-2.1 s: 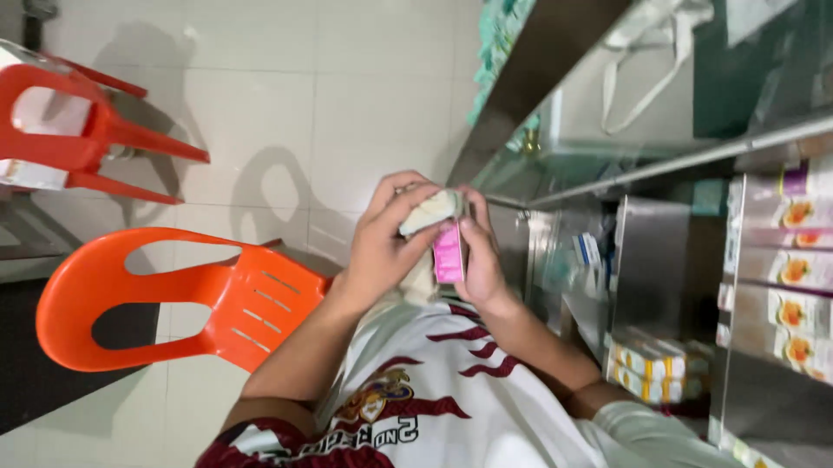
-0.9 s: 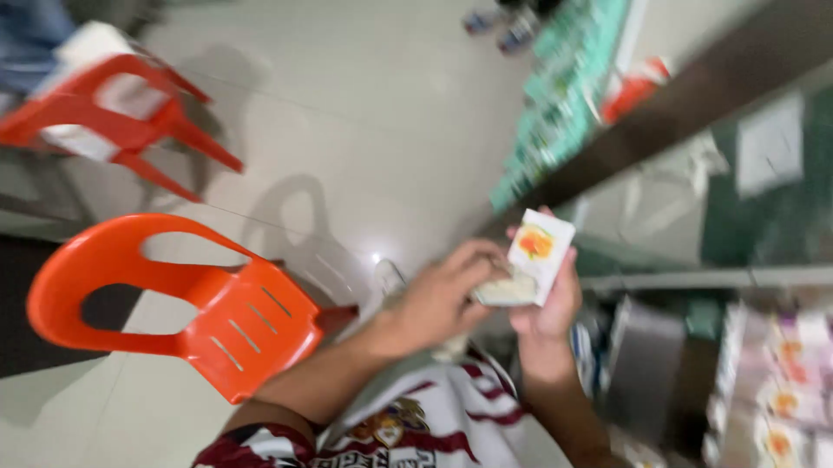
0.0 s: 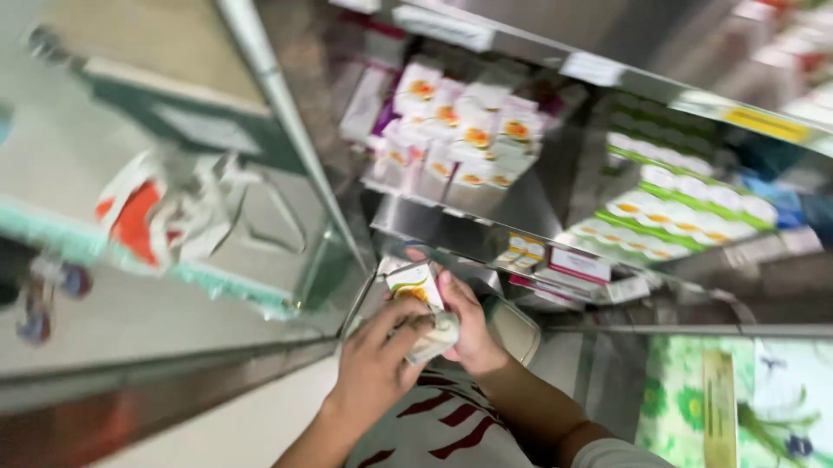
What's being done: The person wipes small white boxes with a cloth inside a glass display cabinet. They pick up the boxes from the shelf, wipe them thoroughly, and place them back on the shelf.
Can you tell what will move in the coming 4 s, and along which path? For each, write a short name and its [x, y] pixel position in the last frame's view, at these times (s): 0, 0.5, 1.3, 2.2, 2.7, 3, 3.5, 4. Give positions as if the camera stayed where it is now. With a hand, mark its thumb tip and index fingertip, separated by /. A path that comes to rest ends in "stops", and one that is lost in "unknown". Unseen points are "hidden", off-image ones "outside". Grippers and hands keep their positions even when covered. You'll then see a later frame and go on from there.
cream wiping cloth: [433, 335] [475, 328] [468, 349] outside outside outside outside outside
small white and pink medicine box: [415, 294] [484, 293] [500, 286] outside outside outside stops
left hand: [429, 344]/[429, 324] [470, 338]/[480, 318] [473, 332]/[470, 292] outside outside outside outside outside
right hand: [443, 274]/[406, 253] [498, 273]/[457, 253] [492, 315]/[498, 261] outside outside outside outside outside

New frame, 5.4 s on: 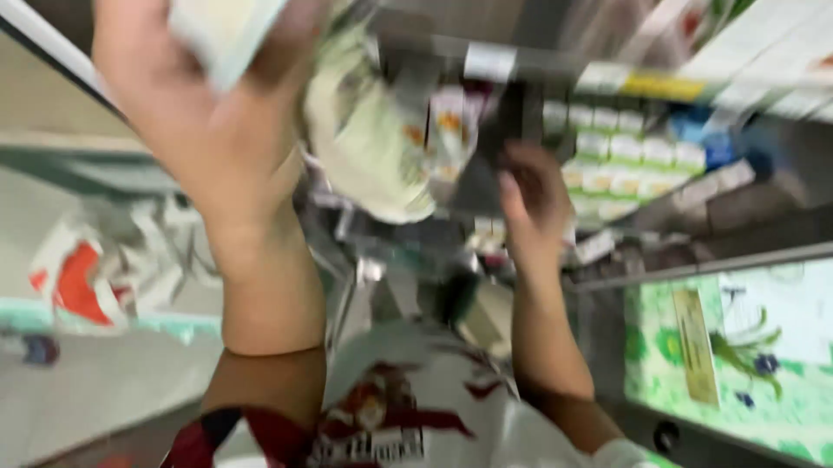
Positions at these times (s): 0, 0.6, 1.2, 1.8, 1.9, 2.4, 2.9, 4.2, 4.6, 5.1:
cream wiping cloth: hidden [336, 220] [362, 268] [412, 301] [430, 325] [392, 435] [303, 439] outside outside outside
small white and pink medicine box: hidden [387, 115] [463, 169] [449, 269] [451, 287] [418, 364] [355, 416] outside [233, 453] [222, 449]
right hand: [509, 185]/[515, 167] [382, 190]/[407, 103] [432, 196]/[467, 162] [442, 297]/[487, 242] [458, 305]/[472, 255] [440, 352]/[395, 318] [371, 383]/[338, 364] [211, 458]/[187, 465] [239, 462]/[184, 447] [211, 443]/[170, 430]

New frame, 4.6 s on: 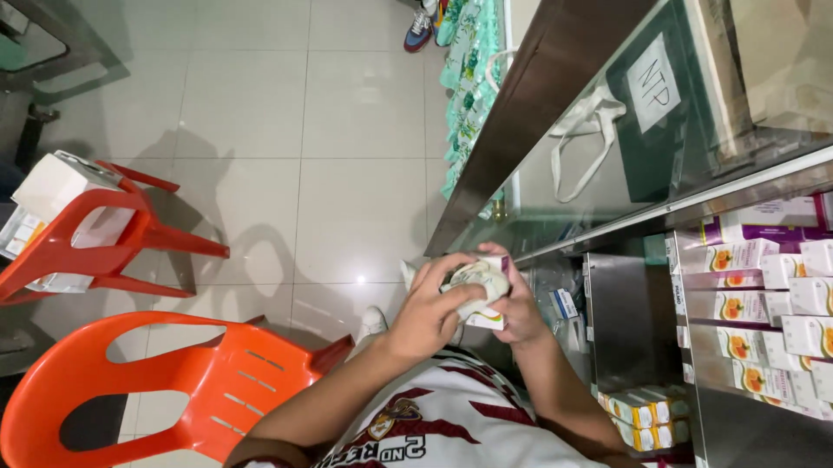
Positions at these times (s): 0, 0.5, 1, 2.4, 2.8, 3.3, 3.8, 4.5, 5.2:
cream wiping cloth: [476, 282] [472, 287] [467, 291] [447, 255] [431, 240] [436, 267] [404, 263] [432, 289] [424, 278]
small white and pink medicine box: [488, 296] [499, 292] [474, 286] [456, 288] [457, 276] [459, 288] [427, 292] [427, 250] [459, 256]
left hand: [460, 301]/[486, 293] [472, 301]/[480, 292] [462, 304]/[481, 279] [454, 269]/[463, 248] [435, 261]/[447, 239] [441, 289]/[454, 253] [412, 286]/[412, 251] [428, 299]/[437, 274] [434, 293]/[440, 266]
right hand: [486, 306]/[482, 250] [511, 286]/[507, 243] [494, 264]/[464, 236] [487, 247]/[447, 230] [492, 245]/[454, 225] [488, 248]/[448, 231] [449, 248]/[406, 237] [461, 219]/[409, 205] [496, 217]/[445, 193]

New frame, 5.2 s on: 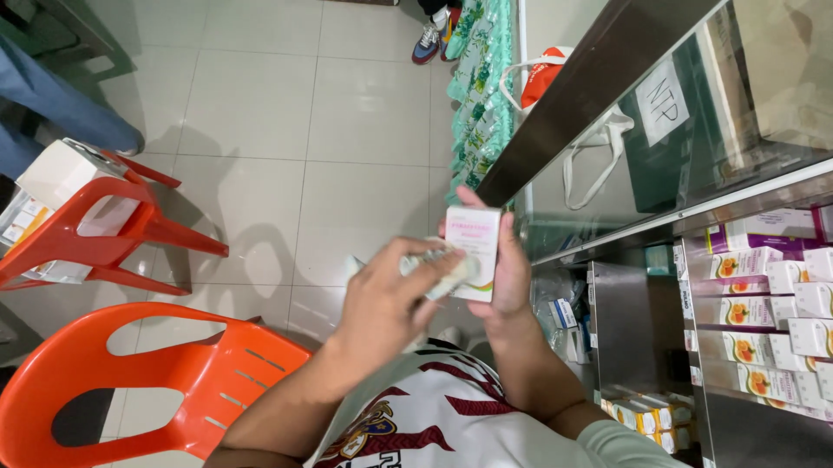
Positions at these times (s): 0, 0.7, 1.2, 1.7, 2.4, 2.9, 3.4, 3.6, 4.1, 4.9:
cream wiping cloth: [440, 270] [435, 247] [433, 251] [402, 260] [348, 283] [382, 287] [382, 263] [427, 301] [460, 308] [414, 266]
small white and pink medicine box: [471, 252] [455, 275] [460, 270] [435, 280] [382, 283] [406, 284] [408, 279] [433, 255] [468, 267] [463, 279]
left hand: [449, 286]/[457, 259] [444, 266]/[453, 240] [435, 277]/[449, 244] [412, 278]/[419, 249] [359, 294]/[347, 263] [391, 300]/[390, 271] [389, 284]/[392, 257] [428, 312]/[437, 289] [451, 315]/[464, 299] [415, 279]/[427, 255]
right hand: [509, 215]/[458, 192] [480, 226]/[432, 208] [492, 225]/[443, 205] [450, 232]/[407, 217] [389, 240]/[338, 258] [422, 237]/[375, 259] [422, 231]/[386, 254] [468, 218]/[403, 231] [506, 234]/[442, 231] [458, 288]/[443, 233]

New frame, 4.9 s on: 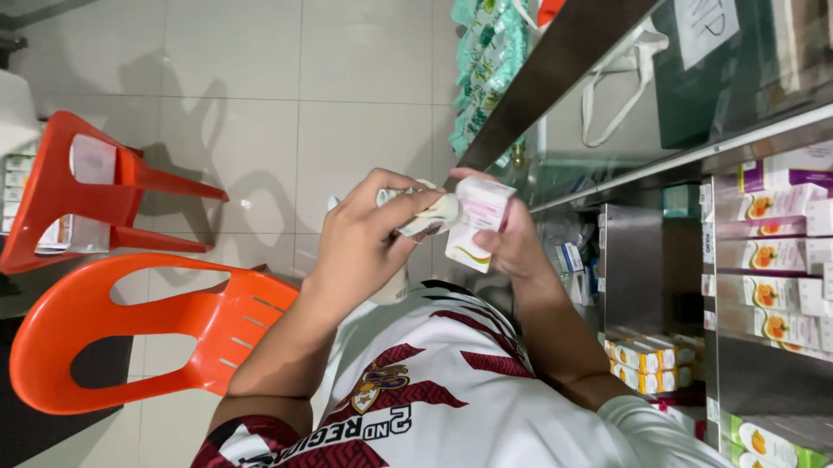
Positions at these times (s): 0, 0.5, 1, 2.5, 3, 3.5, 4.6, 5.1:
cream wiping cloth: [423, 214] [469, 230] [493, 241] [467, 230] [487, 280] [491, 273] [500, 268] [490, 257]
small white and pink medicine box: [478, 225] [480, 221] [464, 198] [475, 211] [501, 223] [500, 217] [511, 213] [513, 208]
left hand: [425, 229]/[437, 201] [471, 248]/[485, 219] [483, 248]/[499, 231] [452, 236]/[482, 217] [474, 299]/[509, 282] [485, 285]/[510, 262] [501, 273]/[522, 253] [496, 259]/[519, 240]
right hand: [473, 236]/[453, 175] [450, 224]/[465, 193] [436, 223]/[456, 185] [461, 240]/[466, 197] [538, 204]/[501, 175] [525, 187]/[487, 163] [538, 210]/[510, 174] [534, 209]/[508, 168]

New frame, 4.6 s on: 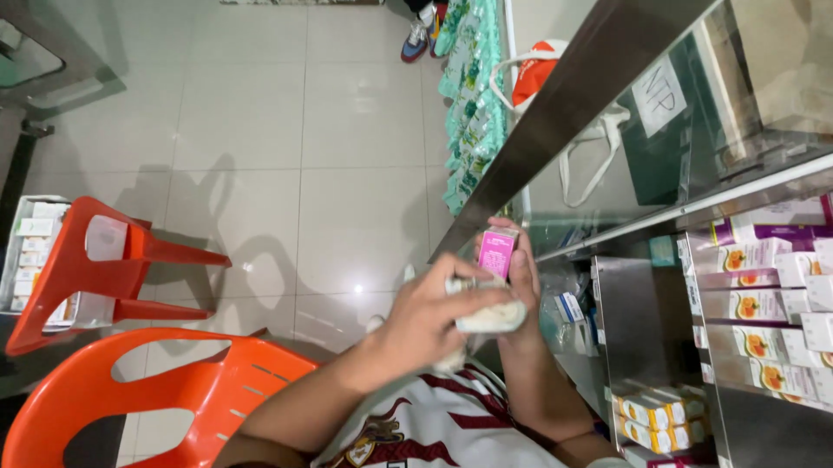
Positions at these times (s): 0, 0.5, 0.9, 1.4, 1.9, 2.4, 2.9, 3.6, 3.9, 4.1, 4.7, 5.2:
cream wiping cloth: [487, 311] [477, 300] [486, 316] [448, 284] [460, 292] [472, 345] [570, 426] outside outside outside outside outside
small white and pink medicine box: [496, 260] [498, 255] [503, 259] [488, 276] [472, 277] [505, 313] [584, 404] hidden outside outside outside outside
left hand: [488, 315]/[505, 296] [483, 302]/[502, 284] [487, 312]/[506, 296] [459, 285]/[466, 257] [449, 292]/[471, 277] [460, 343]/[488, 337] [561, 414]/[596, 420] outside outside outside outside outside
right hand: [518, 257]/[493, 226] [516, 256]/[492, 220] [515, 260]/[489, 214] [520, 256]/[465, 228] [502, 262]/[466, 235] [540, 318]/[514, 277] [623, 421]/[611, 380] unknown

